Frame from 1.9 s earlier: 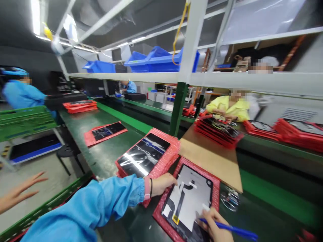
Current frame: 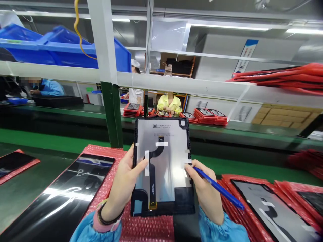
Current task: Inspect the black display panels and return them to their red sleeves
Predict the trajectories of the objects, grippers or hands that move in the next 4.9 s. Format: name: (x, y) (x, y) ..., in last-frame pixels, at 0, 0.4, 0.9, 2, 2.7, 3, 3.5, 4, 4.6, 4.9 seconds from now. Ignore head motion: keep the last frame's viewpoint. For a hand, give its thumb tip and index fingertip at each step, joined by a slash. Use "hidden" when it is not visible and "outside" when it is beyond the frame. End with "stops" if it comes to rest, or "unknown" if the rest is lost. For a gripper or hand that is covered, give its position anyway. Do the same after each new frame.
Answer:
blue pen: (219, 188) (215, 180) (215, 182) (215, 186) (199, 190) (196, 193) (185, 184) (196, 193) (202, 198) (205, 198)
black display panel: (163, 167) (158, 164) (160, 165) (176, 169) (149, 146) (146, 145) (140, 146) (145, 146) (152, 152) (153, 152)
left hand: (149, 156)/(145, 141) (145, 152)/(142, 137) (148, 155)/(147, 140) (165, 192)/(180, 195) (113, 154)/(117, 152) (106, 156)/(110, 155) (111, 184)/(117, 184) (105, 163)/(111, 161) (106, 151)/(110, 147) (107, 148)/(111, 146)
right hand: (185, 163)/(192, 177) (182, 161)/(181, 169) (183, 161)/(188, 176) (208, 177)/(182, 166) (178, 170)/(186, 149) (172, 178)/(186, 150) (163, 181)/(193, 150) (173, 181)/(190, 150) (180, 196)/(189, 155) (179, 192)/(183, 156)

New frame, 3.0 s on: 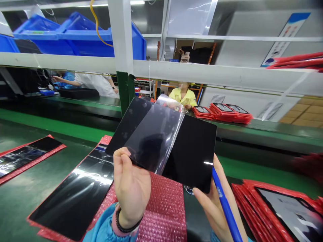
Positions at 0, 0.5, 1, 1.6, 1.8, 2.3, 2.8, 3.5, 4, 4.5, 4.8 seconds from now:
blue pen: (225, 205) (207, 190) (226, 207) (239, 218) (242, 218) (272, 237) (274, 231) (228, 206) (238, 196) (247, 187) (253, 181)
black display panel: (164, 143) (158, 144) (165, 145) (171, 151) (172, 152) (170, 169) (175, 180) (179, 183) (187, 184) (206, 189) (203, 184)
left hand: (124, 152)/(128, 151) (131, 185)/(137, 186) (124, 159)/(129, 158) (123, 146)/(127, 142) (124, 143)/(127, 141) (127, 142)/(128, 147) unknown
right hand: (194, 182)/(209, 152) (182, 183)/(216, 152) (196, 186)/(217, 153) (209, 209)/(218, 159) (209, 204)/(210, 160) (225, 200)/(209, 183) (219, 193)/(205, 188) (194, 204)/(207, 166) (210, 194)/(208, 198) unknown

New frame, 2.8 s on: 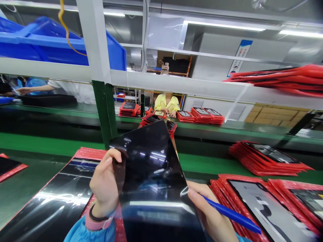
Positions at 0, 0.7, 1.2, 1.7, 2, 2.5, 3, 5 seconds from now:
blue pen: (231, 214) (201, 202) (207, 191) (212, 181) (215, 175) (212, 177) hidden (188, 226)
black display panel: (154, 185) (156, 186) (168, 185) (185, 185) (184, 182) (182, 185) (182, 192) (60, 200)
right hand: (190, 190)/(181, 188) (170, 205)/(181, 167) (185, 193)/(180, 197) unknown

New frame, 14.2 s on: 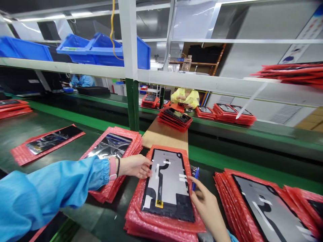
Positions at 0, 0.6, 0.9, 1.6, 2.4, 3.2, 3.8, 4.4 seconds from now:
blue pen: (195, 179) (187, 179) (186, 179) (213, 181) (186, 167) (211, 170) (210, 172) (213, 166)
black display panel: (168, 184) (161, 181) (165, 176) (162, 157) (159, 150) (160, 151) (161, 152) (159, 130)
left hand: (157, 165)/(151, 168) (155, 158)/(154, 159) (163, 152)/(156, 156) (158, 140)/(160, 138) (152, 131)/(149, 123) (151, 132)/(149, 123) (152, 135)/(151, 125) (146, 143)/(151, 134)
right hand: (192, 191)/(189, 178) (186, 190)/(179, 177) (186, 191)/(179, 177) (216, 186)/(207, 170) (174, 160)/(178, 161) (206, 159)/(198, 160) (181, 152)/(186, 161) (199, 146)/(192, 144)

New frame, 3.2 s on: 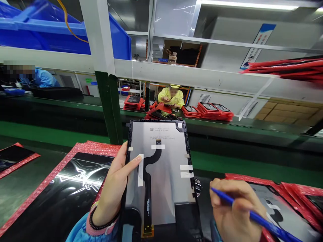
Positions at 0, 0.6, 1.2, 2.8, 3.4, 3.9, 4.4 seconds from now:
blue pen: (250, 214) (241, 209) (239, 196) hidden (199, 224) (221, 227) hidden
black display panel: (159, 180) (161, 183) (155, 149) (178, 176) (151, 158) (156, 163) (155, 174)
left hand: (142, 151)/(136, 135) (145, 157)/(141, 141) (135, 173)/(143, 159) (138, 151)/(139, 153) (110, 153)/(115, 153) (114, 147)/(117, 148) (114, 149)/(115, 149)
right hand: (237, 193)/(218, 190) (189, 177)/(197, 189) (212, 165)/(199, 160) unknown

